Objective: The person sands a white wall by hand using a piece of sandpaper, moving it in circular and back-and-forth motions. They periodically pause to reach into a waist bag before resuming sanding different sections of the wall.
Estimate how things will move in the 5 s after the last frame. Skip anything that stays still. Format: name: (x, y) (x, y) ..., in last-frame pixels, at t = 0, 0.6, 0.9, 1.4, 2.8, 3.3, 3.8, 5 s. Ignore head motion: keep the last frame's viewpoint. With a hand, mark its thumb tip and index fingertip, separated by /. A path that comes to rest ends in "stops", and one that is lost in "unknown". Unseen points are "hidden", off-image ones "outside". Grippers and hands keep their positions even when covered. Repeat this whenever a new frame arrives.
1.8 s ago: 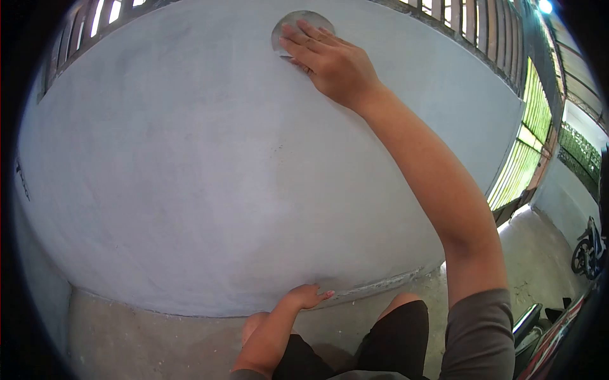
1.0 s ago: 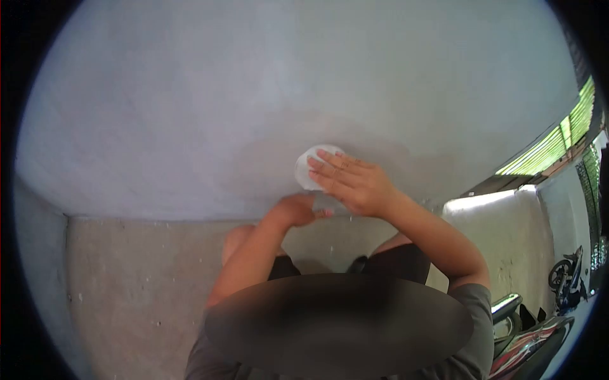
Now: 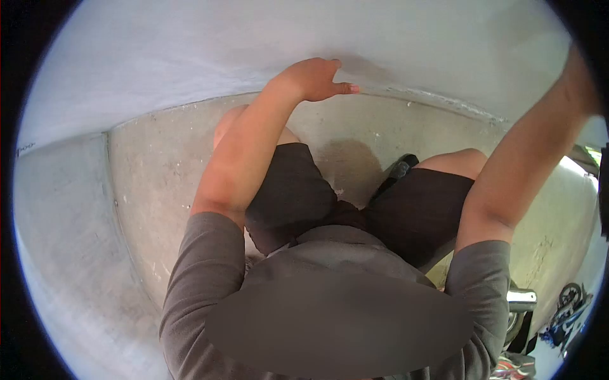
left hand: (358, 92)/(333, 69) (370, 103)/(351, 73) (371, 106)/(352, 77) (373, 113)/(356, 84) unknown

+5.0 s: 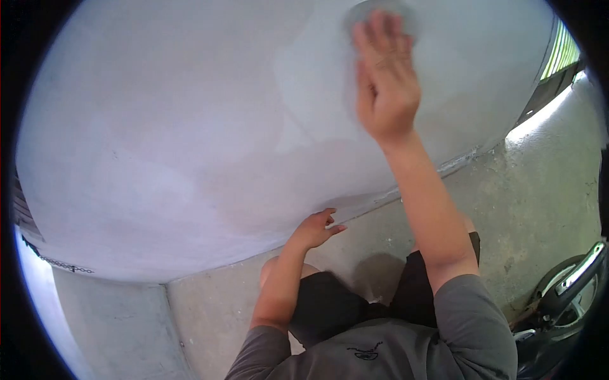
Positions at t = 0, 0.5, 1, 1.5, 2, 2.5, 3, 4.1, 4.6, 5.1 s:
round grey sandpaper disc: (379, 24) (380, 15) (427, 14) (331, 57) (479, 30) (499, 50) (444, 22) (508, 94) (513, 83) (511, 88)
right hand: (375, 52)/(373, 20) (362, 49)/(359, 16) (405, 36)/(415, 7) (316, 96)/(303, 66) (471, 39)/(476, 22) (492, 53)/(496, 43) (430, 29)/(444, 4) (506, 95)/(506, 90) (507, 87)/(508, 80) (509, 91)/(507, 86)

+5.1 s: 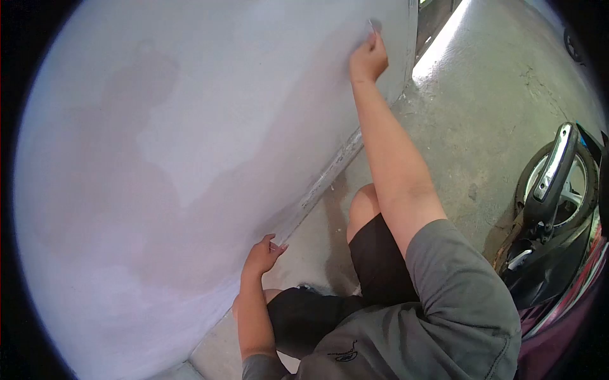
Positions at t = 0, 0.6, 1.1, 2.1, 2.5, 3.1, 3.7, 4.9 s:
round grey sandpaper disc: (375, 28) (379, 55) (251, 22) (153, 138) (148, 130) (104, 246) hidden hidden
left hand: (286, 247)/(273, 237) (285, 247)/(272, 237) (285, 247)/(272, 235) (282, 250)/(267, 235) (281, 252)/(265, 237) (274, 258)/(258, 242) stops
right hand: (372, 34)/(370, 29) (376, 55)/(371, 53) (239, 39)/(231, 13) (172, 154)/(150, 147) (172, 149)/(145, 146) (124, 251)/(111, 259) (57, 298)/(53, 305) unknown

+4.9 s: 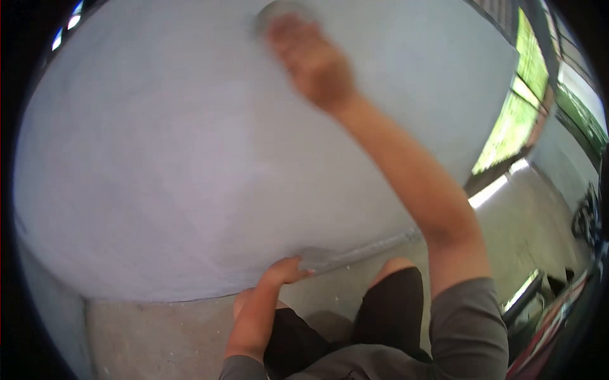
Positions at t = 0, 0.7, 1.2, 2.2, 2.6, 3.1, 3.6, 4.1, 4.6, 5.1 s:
round grey sandpaper disc: (284, 23) (379, 131) hidden hidden hidden hidden hidden hidden hidden (401, 161)
left hand: (314, 273)/(300, 260) (311, 274)/(303, 258) (315, 273)/(305, 258) (319, 273)/(306, 261) (319, 274)/(309, 261) (321, 273)/(310, 261) (319, 273)/(309, 262) (316, 272)/(308, 260) (322, 271)/(312, 258) (322, 272)/(313, 260)
right hand: (286, 50)/(271, 33) (364, 149)/(369, 135) (408, 155)/(417, 145) (415, 158)/(421, 147) (414, 159)/(422, 149) (421, 167)/(428, 159) (421, 172)/(422, 169) (428, 167)/(430, 163) (424, 165)/(429, 159) (393, 167)/(401, 154)

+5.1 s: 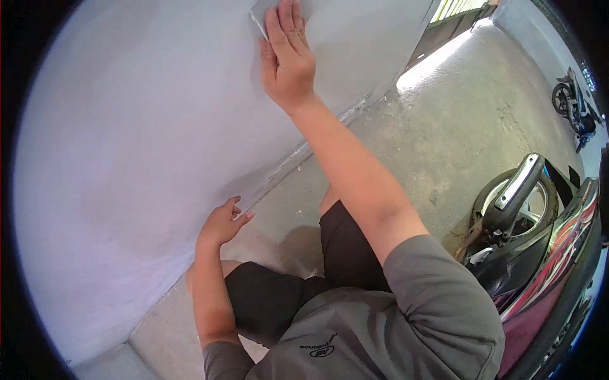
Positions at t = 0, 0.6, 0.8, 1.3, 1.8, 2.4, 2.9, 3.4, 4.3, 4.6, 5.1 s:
round grey sandpaper disc: (276, 17) outside (294, 1) outside outside (129, 17) (134, 4) outside hidden hidden hidden
left hand: (251, 215)/(238, 199) (251, 215)/(235, 199) (249, 215)/(233, 201) (249, 214)/(232, 199) (258, 214)/(240, 203) (260, 214)/(244, 202) (256, 213)/(239, 200) (256, 211)/(238, 199) (119, 264)/(116, 266) (167, 299)/(160, 297) (266, 290)/(254, 281)
right hand: (264, 35)/(272, 6) (321, 12)/outside (291, 22)/outside outside outside (146, 37)/(119, 18) (141, 38)/(122, 18) outside (152, 323)/(141, 319) (158, 344)/(150, 340) (154, 365)/(148, 357)

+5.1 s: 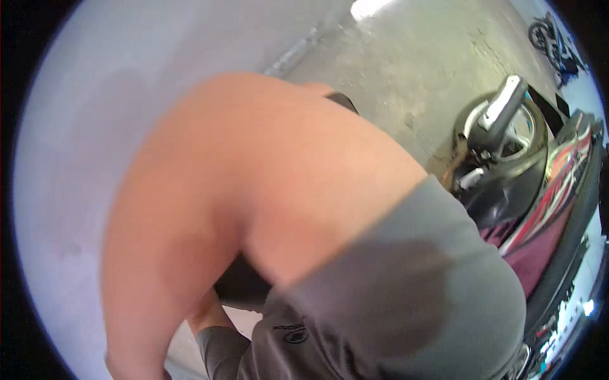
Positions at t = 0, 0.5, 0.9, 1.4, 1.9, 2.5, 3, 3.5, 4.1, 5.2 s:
left hand: (244, 252)/(231, 245) (205, 171)/(189, 163) (214, 169)/(197, 163) (213, 170)/(195, 164) (213, 170)/(195, 165) (217, 171)/(200, 163) (215, 170)/(197, 163) (209, 169)/(191, 162) stops

